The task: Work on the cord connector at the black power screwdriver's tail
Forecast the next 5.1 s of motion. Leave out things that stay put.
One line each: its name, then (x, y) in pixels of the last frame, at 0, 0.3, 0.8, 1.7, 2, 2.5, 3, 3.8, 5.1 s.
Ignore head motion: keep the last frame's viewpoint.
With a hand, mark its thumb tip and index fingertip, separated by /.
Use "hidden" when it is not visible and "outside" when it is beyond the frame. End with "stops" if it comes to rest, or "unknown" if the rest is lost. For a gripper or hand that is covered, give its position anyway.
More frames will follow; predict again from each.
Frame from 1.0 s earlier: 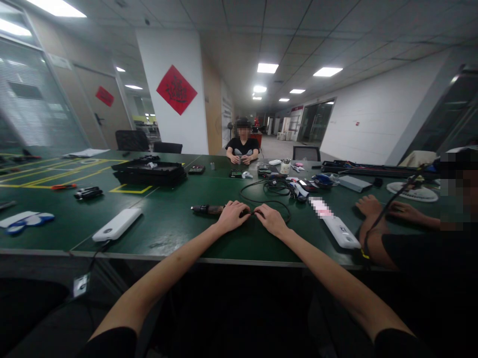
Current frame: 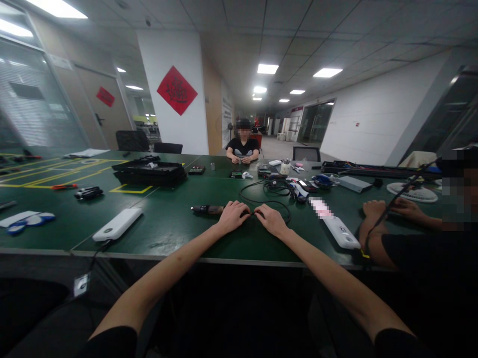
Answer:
right hand: (257, 213)/(254, 212) (257, 214)/(255, 211) (256, 214)/(254, 212) (221, 225)/(221, 215) (153, 275)/(149, 264) (165, 273)/(168, 264) (188, 249)/(189, 245) (172, 275)/(170, 266) (242, 212)/(237, 210)

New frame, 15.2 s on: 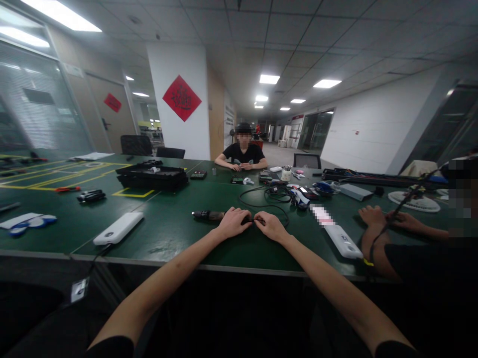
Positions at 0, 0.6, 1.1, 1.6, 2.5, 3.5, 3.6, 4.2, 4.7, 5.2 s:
black corded power screwdriver: (217, 216) (217, 216) (217, 216) (216, 216) (166, 205) (220, 218) (218, 218) (213, 217) stops
left hand: (251, 222)/(250, 218) (251, 222)/(250, 218) (251, 222)/(250, 219) (252, 223)/(252, 222) (201, 205)/(200, 199) (253, 227)/(252, 226) (252, 224)/(252, 224) (246, 222)/(247, 220) stops

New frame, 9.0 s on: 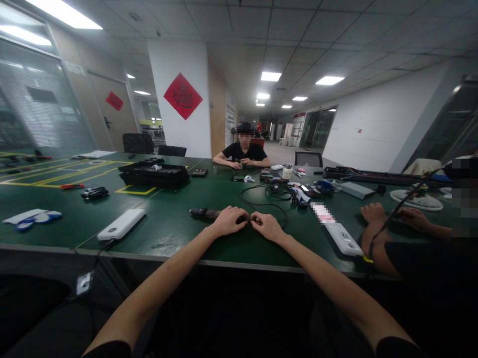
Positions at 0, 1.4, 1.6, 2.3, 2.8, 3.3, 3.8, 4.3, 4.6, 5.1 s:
black corded power screwdriver: (213, 215) (214, 215) (214, 215) (213, 215) (213, 215) (216, 213) (220, 207) (219, 204) (223, 199) (224, 200)
left hand: (247, 222)/(248, 218) (247, 221)/(248, 218) (247, 221)/(248, 218) (247, 221)/(247, 217) (247, 222)/(248, 219) (247, 219)/(247, 218) (248, 213)/(249, 211) (247, 209)/(248, 207) (247, 206)/(249, 204) (247, 206)/(250, 203)
right hand: (253, 222)/(252, 220) (253, 222)/(251, 220) (253, 222)/(251, 220) (253, 222)/(252, 220) (253, 222)/(252, 220) (253, 219)/(251, 217) (253, 212)/(251, 210) (252, 209)/(251, 209) stops

